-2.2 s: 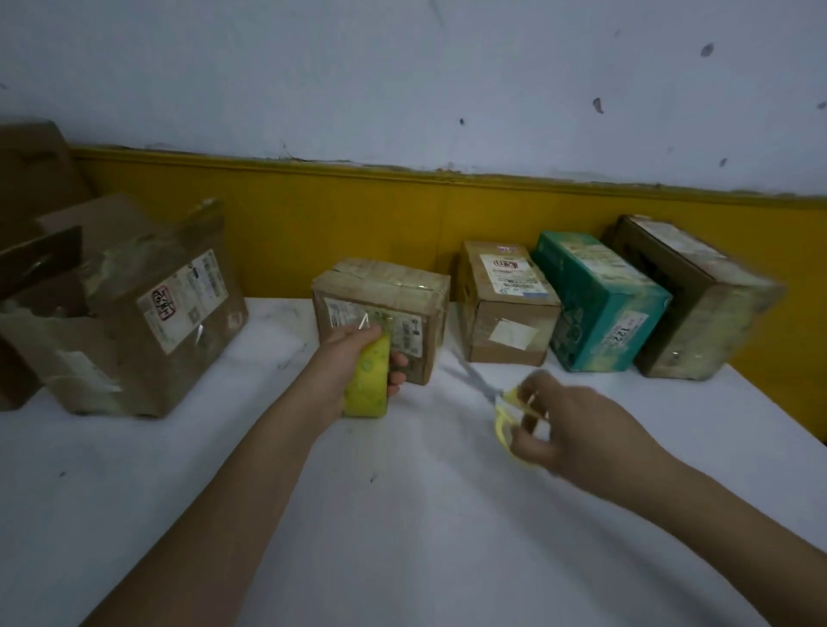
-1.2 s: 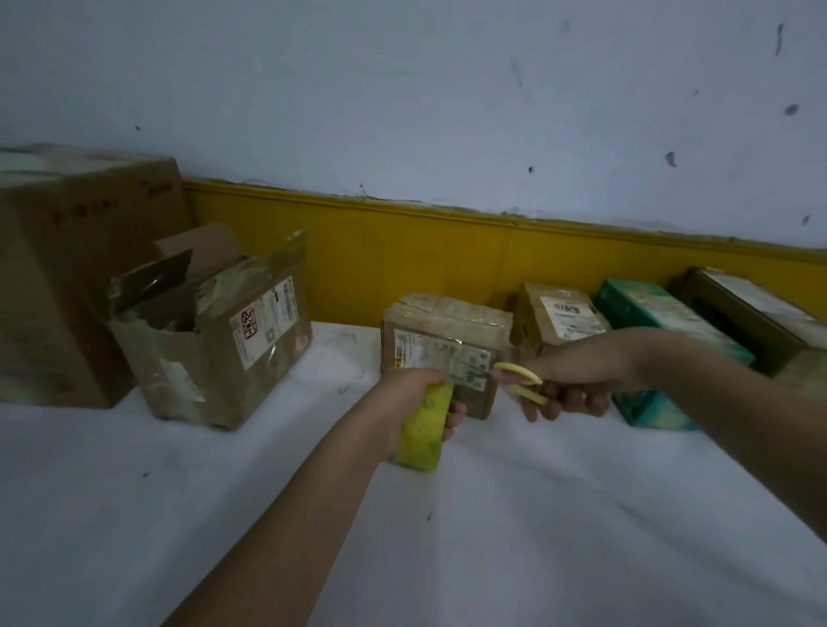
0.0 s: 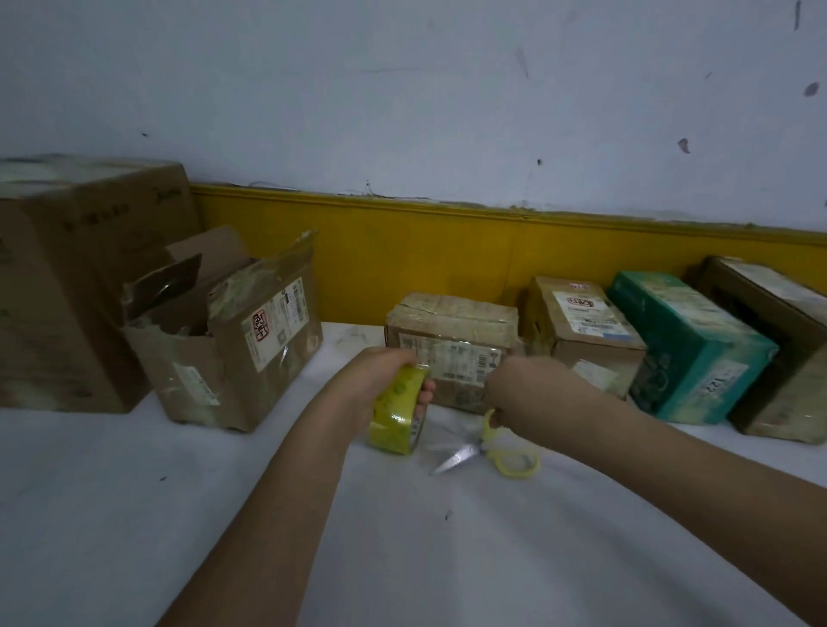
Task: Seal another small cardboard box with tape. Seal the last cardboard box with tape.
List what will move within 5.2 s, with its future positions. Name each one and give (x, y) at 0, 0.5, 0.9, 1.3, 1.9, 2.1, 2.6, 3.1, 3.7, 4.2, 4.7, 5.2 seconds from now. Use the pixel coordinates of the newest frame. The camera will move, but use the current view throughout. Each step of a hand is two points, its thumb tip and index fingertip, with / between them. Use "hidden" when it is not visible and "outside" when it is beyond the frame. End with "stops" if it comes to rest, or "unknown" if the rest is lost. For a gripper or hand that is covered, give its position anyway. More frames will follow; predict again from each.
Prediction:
yellow packing tape roll: (401, 410) (386, 408) outside hidden outside outside outside stops
worn cardboard box with loose flaps: (226, 339) (226, 339) (226, 339) (226, 339) (226, 339) (226, 339) (226, 339) (226, 339) (340, 345) (494, 424) (511, 426) (473, 457)
left hand: (418, 363)/(429, 377) (404, 361)/(419, 377) (213, 520)/(240, 533) outside outside outside outside/(89, 595) (159, 295)/(72, 279) (260, 293)/(231, 244) (529, 376)/(536, 357) (544, 375)/(539, 340) (502, 336)/(507, 317)
right hand: (501, 405)/(507, 404) (443, 354)/(441, 299) (210, 484)/(223, 499) outside outside outside outside/(127, 596) (203, 338)/(295, 275) (395, 245)/(382, 260) (548, 312)/(519, 333) (568, 347)/(559, 364) (539, 327)/(531, 341)

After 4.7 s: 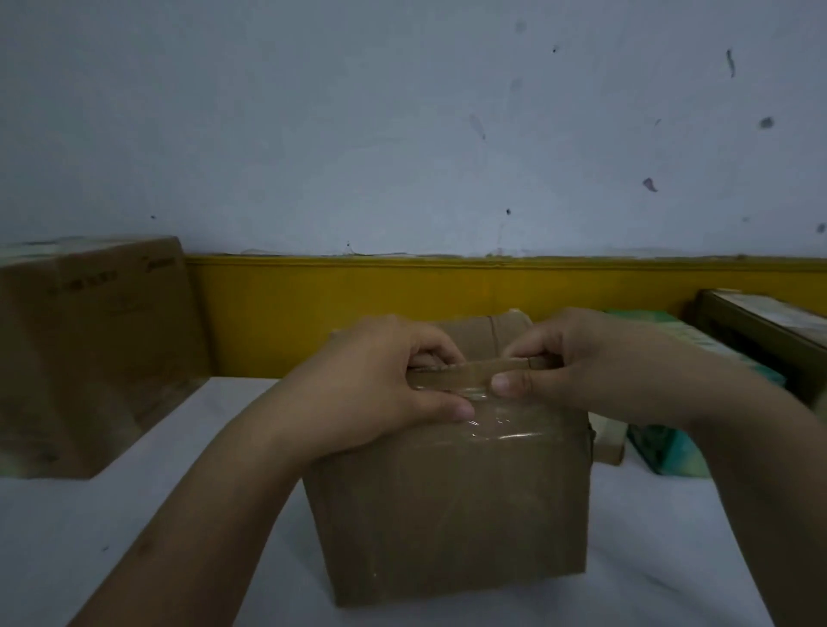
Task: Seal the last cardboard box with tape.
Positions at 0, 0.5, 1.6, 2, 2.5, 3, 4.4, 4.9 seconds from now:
worn cardboard box with loose flaps: (450, 472) (385, 505) outside outside outside outside (108, 560) (134, 553)
left hand: (477, 410)/(476, 373) (411, 363)/(415, 342) outside unknown
right hand: (489, 374)/(492, 397) (437, 348)/(439, 366) outside outside outside outside outside (47, 535)/(57, 542)

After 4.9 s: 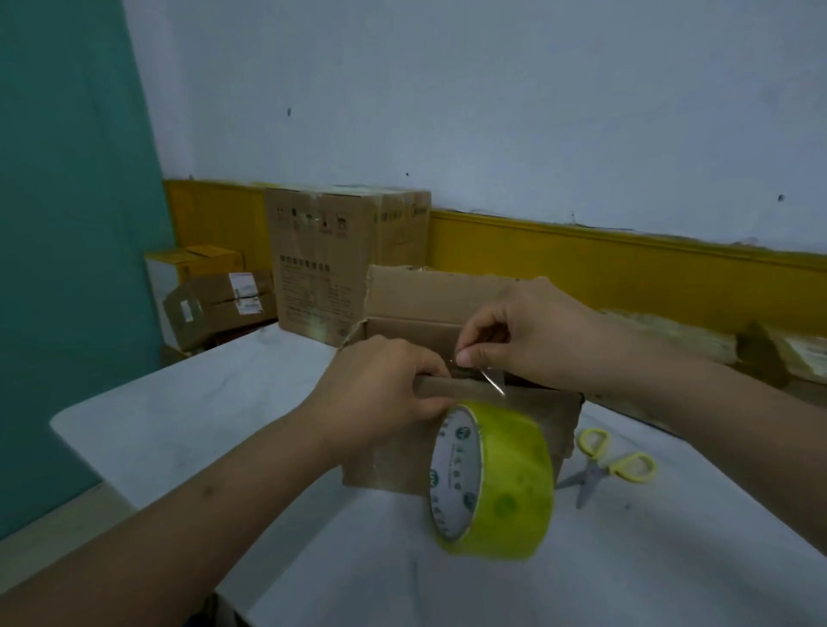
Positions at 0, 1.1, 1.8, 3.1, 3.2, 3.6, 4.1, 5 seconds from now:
yellow packing tape roll: (491, 480) (493, 470) (507, 464) (495, 512) (495, 512) (507, 496) (524, 446) (520, 408)
worn cardboard box with loose flaps: (455, 394) (451, 391) (467, 387) (475, 390) (473, 389) (476, 383) (471, 381) (458, 373)
left hand: (457, 396)/(449, 390) (494, 375)/(469, 387) (517, 378)/(458, 408) (448, 432)/(502, 346) (437, 429)/(497, 379) (461, 393)/(520, 369) (474, 377)/(524, 346) (451, 351)/(508, 353)
right hand: (450, 356)/(454, 362) (464, 348)/(495, 392) (522, 435)/(471, 464) (483, 492)/(454, 528) (483, 495)/(454, 530) (493, 489)/(452, 510) (509, 422)/(470, 449) (506, 382)/(472, 433)

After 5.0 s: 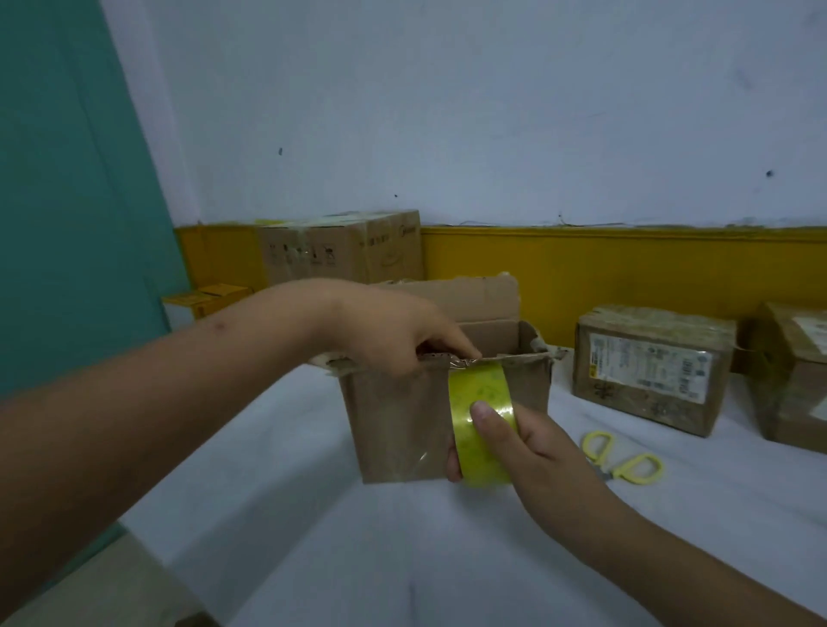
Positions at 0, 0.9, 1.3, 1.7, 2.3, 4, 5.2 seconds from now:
yellow packing tape roll: (482, 424) (491, 457) (477, 450) (474, 427) (474, 427) (493, 465) (476, 487)
yellow-handled scissors: (607, 471) (607, 471) (607, 471) (607, 471) (634, 471) (573, 402) (554, 414)
worn cardboard box with loose flaps: (442, 390) (438, 390) (432, 381) (425, 384) (425, 379) (490, 396) (490, 396)
left hand: (428, 371)/(486, 366) (470, 322)/(427, 350) (482, 320)/(457, 356) (473, 345)/(445, 329) (471, 355)/(466, 376) (507, 395)/(509, 402) (498, 423)/(497, 430)
right hand: (473, 399)/(450, 451) (469, 410)/(448, 456) (459, 404)/(444, 450) (509, 386)/(501, 427) (655, 480)/(647, 455) (588, 413)/(612, 458) (563, 428)/(556, 451)

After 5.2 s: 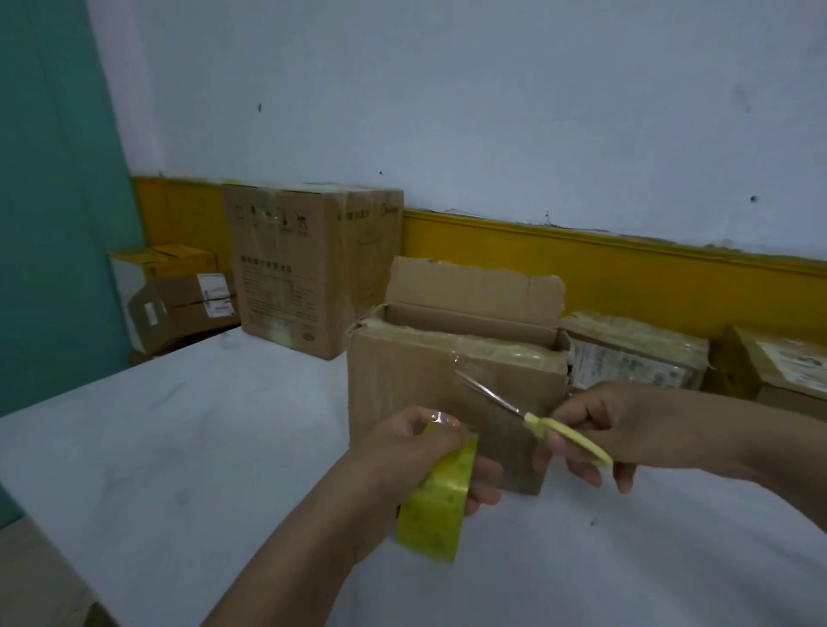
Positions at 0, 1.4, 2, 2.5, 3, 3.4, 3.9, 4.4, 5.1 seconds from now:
yellow packing tape roll: (438, 493) hidden outside outside stops
yellow-handled scissors: (531, 420) (534, 537) stops
worn cardboard box with loose flaps: (459, 388) (459, 388) (459, 388) (459, 388) (458, 383) (461, 386) (456, 392) (494, 408) (502, 408)
left hand: (468, 423)/(465, 430) outside/(192, 518) outside/(135, 548) (370, 362)/(334, 402) (497, 352)/(487, 359) (497, 348)/(494, 325) (492, 352)/(487, 303) (501, 334)/(510, 289) (500, 352)/(520, 326)
right hand: (541, 437)/(526, 459) (199, 563)/(230, 599) (232, 623)/(325, 541) (456, 351)/(459, 362) (531, 326)/(519, 357) (538, 316)/(553, 270) (543, 309)/(530, 318) (553, 326)/(549, 325) (546, 369)/(519, 369)

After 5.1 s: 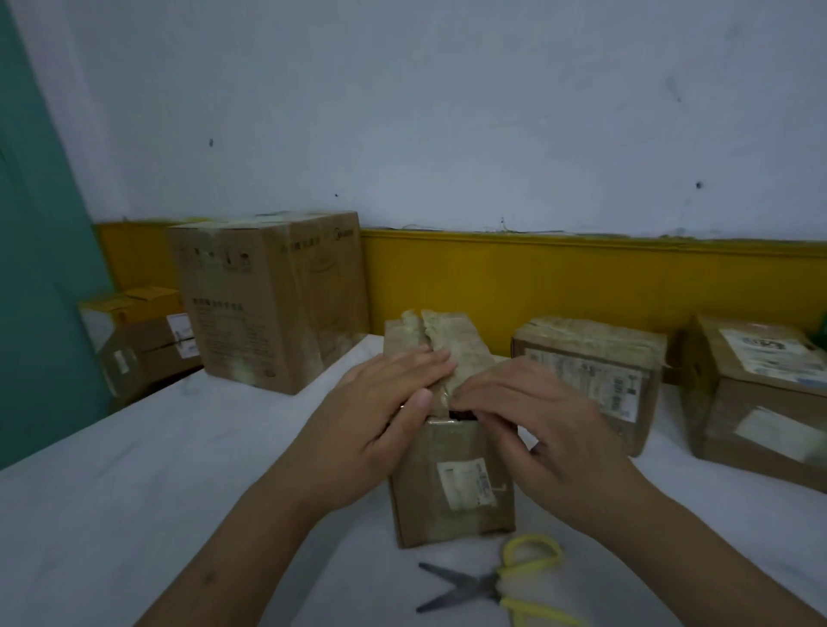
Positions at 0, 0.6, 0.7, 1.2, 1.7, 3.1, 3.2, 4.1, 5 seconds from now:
yellow packing tape roll: outside outside outside outside hidden (368, 262) (389, 235) (463, 304) (439, 308)
left hand: (428, 384)/(455, 351) (383, 383)/(396, 332) (276, 402)/(285, 361) outside outside (357, 240)/(379, 221) (375, 221)/(385, 214) (463, 300)/(465, 312) (443, 281)/(449, 281)
right hand: (479, 397)/(452, 399) (462, 408)/(453, 373) (451, 415)/(436, 388) outside outside (432, 281)/(452, 311) (435, 284)/(440, 306) (468, 336)/(475, 332) (449, 406)/(472, 343)

